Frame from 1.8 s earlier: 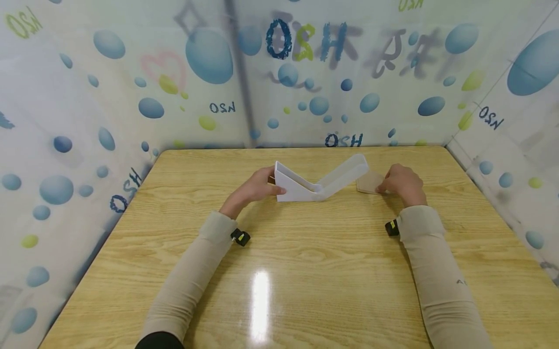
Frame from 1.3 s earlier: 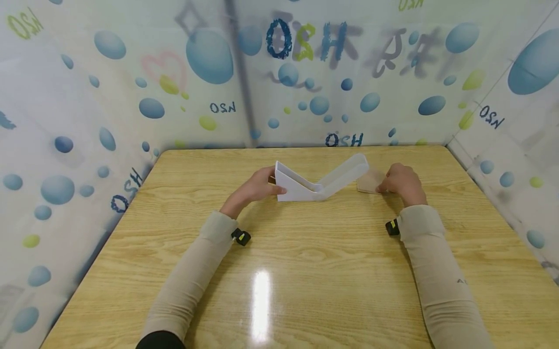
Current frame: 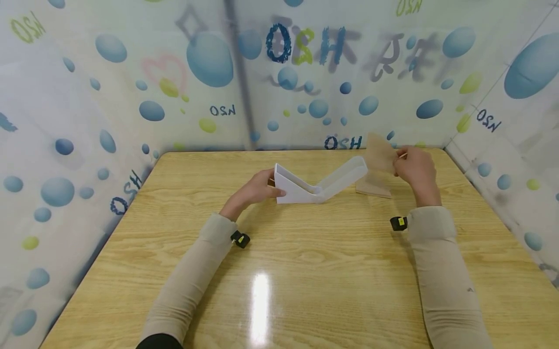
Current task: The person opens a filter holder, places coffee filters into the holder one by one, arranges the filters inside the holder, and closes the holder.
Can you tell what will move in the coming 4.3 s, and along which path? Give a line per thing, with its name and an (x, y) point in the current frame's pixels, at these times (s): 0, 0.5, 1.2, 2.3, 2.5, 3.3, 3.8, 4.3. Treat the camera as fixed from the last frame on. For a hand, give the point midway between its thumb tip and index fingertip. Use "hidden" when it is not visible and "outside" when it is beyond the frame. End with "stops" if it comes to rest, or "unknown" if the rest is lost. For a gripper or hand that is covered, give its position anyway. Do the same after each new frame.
brown paper coffee filter: (380, 154) (380, 139) (373, 133) (347, 138) (341, 141) (331, 145) (323, 150) (314, 158)
right hand: (391, 158) (394, 145) (388, 135) (362, 139) (355, 141) (345, 147) (337, 153) (327, 161)

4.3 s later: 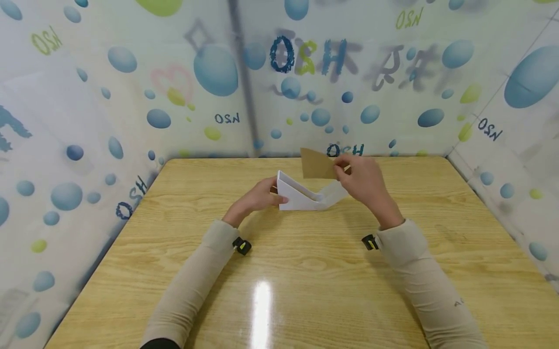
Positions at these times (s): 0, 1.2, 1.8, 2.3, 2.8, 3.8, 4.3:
brown paper coffee filter: (316, 165) (304, 176) (301, 179) (299, 183) stops
right hand: (329, 167) (316, 177) (312, 181) (310, 184) (308, 186) (305, 189) (305, 192)

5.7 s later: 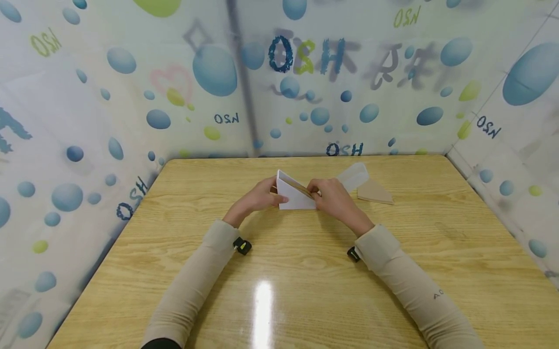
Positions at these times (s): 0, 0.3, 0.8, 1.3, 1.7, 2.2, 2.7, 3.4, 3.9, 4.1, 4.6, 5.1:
right hand: (304, 194) (304, 195) (302, 197) (301, 198) (303, 192) (310, 183) (327, 167) (358, 150) (372, 159) (374, 174) (377, 192) (375, 195)

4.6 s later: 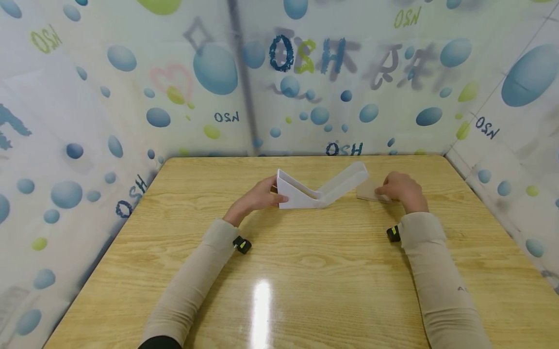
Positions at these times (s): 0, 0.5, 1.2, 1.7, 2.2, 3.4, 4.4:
brown paper coffee filter: (370, 191) (369, 190) (369, 190) (369, 189) (369, 184) (376, 155) (368, 136)
right hand: (377, 191) (374, 194) (376, 190) (385, 192) (381, 185) (389, 157) (382, 139)

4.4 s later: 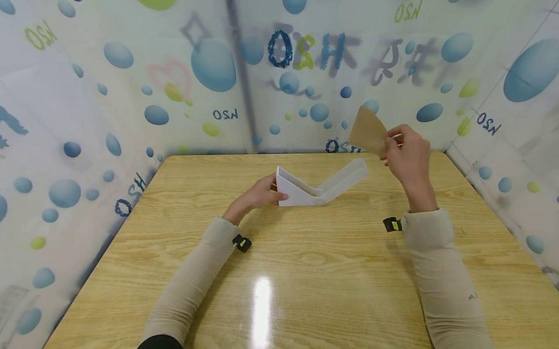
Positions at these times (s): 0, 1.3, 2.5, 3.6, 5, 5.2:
brown paper coffee filter: (368, 133) (334, 145) (309, 167) (302, 175) (299, 182) (299, 181)
right hand: (382, 136) (349, 147) (322, 166) (315, 176) (310, 185) (310, 184)

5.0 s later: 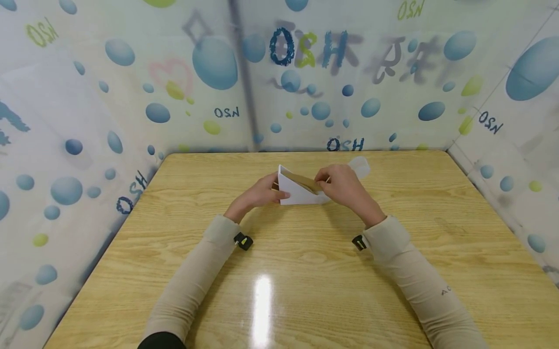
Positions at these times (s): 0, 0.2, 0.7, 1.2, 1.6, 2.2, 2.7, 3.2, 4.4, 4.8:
right hand: (311, 183) (311, 182) (313, 183) (312, 184) (310, 186) (309, 187) (309, 190) (306, 190) stops

